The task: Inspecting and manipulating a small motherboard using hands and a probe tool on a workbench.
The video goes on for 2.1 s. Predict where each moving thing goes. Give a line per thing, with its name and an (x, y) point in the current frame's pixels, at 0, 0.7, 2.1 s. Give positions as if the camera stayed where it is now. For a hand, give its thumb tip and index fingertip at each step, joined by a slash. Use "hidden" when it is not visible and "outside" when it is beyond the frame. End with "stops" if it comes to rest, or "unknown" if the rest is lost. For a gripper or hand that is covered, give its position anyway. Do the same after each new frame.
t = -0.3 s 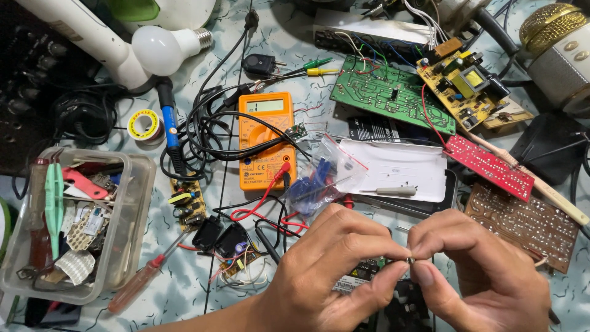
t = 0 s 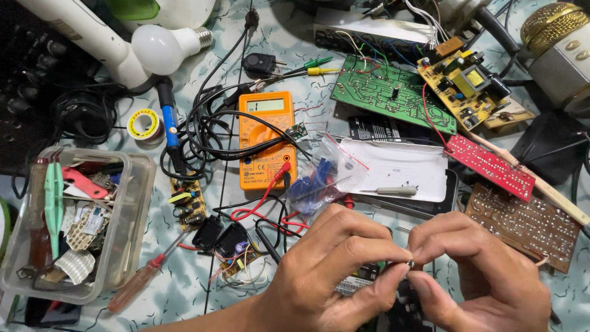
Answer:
right hand: (413, 275)/(419, 256) (414, 260)/(426, 255) (410, 255)/(419, 257)

